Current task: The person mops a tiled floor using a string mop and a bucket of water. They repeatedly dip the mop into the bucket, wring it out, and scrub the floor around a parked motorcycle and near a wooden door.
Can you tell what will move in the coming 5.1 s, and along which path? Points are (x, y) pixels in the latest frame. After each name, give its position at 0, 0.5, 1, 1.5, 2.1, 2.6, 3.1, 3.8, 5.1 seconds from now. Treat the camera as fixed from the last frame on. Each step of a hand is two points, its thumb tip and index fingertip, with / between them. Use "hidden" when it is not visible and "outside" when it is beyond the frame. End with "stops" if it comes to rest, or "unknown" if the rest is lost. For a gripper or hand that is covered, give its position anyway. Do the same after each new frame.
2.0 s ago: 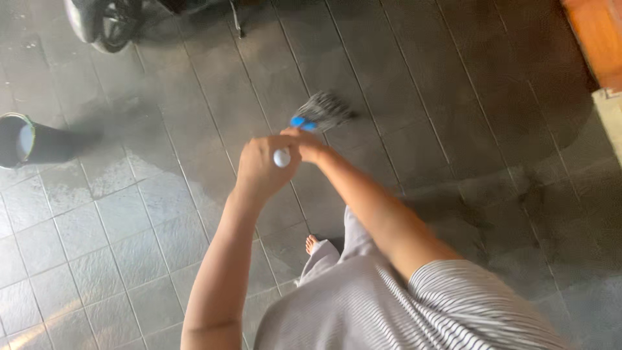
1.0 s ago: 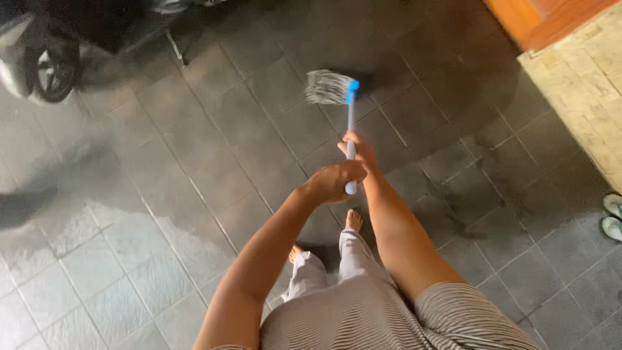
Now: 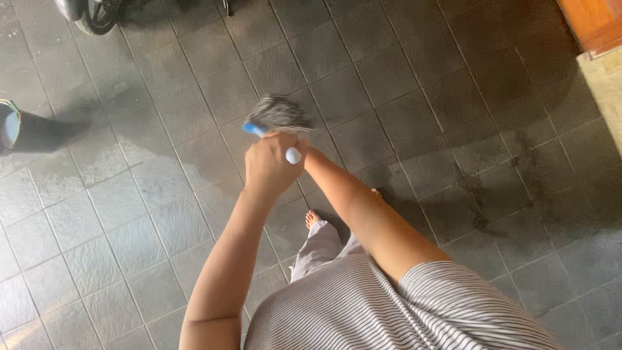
string mop with blue clamp and pale handle: (266, 137) (296, 140) (433, 132) (320, 133) (238, 129) (418, 126) (410, 134) (240, 160) (257, 85)
left hand: (305, 141)/(295, 152) (326, 130)/(315, 140) (410, 162)/(412, 156) (310, 149)/(309, 149) (290, 162)/(289, 153) (418, 177)/(426, 166) (390, 142)/(385, 144) (265, 153)/(257, 163) (279, 127)/(277, 125)
right hand: (263, 153)/(264, 151) (294, 148)/(301, 145) (396, 146)/(404, 146) (301, 148)/(297, 141) (248, 148)/(247, 139) (396, 143)/(403, 139) (374, 145)/(376, 143) (246, 161)/(245, 164) (289, 129)/(292, 107)

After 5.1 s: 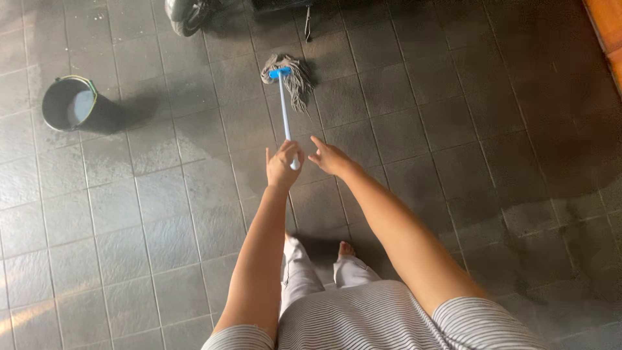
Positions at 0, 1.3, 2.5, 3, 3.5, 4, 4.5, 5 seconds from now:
string mop with blue clamp and pale handle: (285, 113) (292, 94) (344, 125) (307, 128) (244, 130) (342, 107) (402, 140) (296, 136)
left hand: (301, 155)/(300, 152) (291, 168)/(295, 166) (318, 168)/(317, 163) (274, 163)/(274, 163) (296, 166)/(293, 166) (354, 169)/(360, 166) (375, 158)/(372, 157) (326, 157)/(314, 162)
right hand: (309, 157)/(315, 136) (297, 158)/(293, 127) (323, 149)/(324, 143) (273, 144)/(285, 147) (247, 149)/(250, 146) (336, 130)/(339, 123) (367, 151)/(373, 144) (283, 153)/(286, 152)

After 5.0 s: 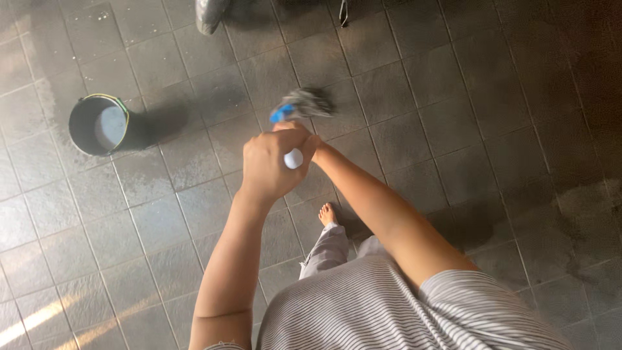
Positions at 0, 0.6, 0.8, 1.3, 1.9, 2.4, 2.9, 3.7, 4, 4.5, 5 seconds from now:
string mop with blue clamp and pale handle: (284, 124) (287, 144) (333, 135) (355, 120) (229, 142) (264, 146) (391, 121) (254, 151) (265, 159) (365, 127) (383, 121)
left hand: (316, 140)/(304, 148) (318, 137)/(302, 154) (334, 137)/(327, 148) (288, 140)/(297, 145) (233, 161)/(231, 167) (247, 137)/(246, 147) (362, 146)/(365, 146) (254, 158)/(252, 168) (253, 151)/(254, 161) (346, 137)/(350, 134) (350, 132)/(354, 131)
right hand: (276, 145)/(278, 143) (282, 154)/(283, 155) (313, 151)/(316, 149) (324, 140)/(326, 138) (223, 155)/(228, 162) (252, 157)/(256, 154) (362, 146)/(366, 136) (242, 170)/(245, 167) (252, 176)/(255, 170) (343, 142)/(345, 137) (343, 139)/(347, 137)

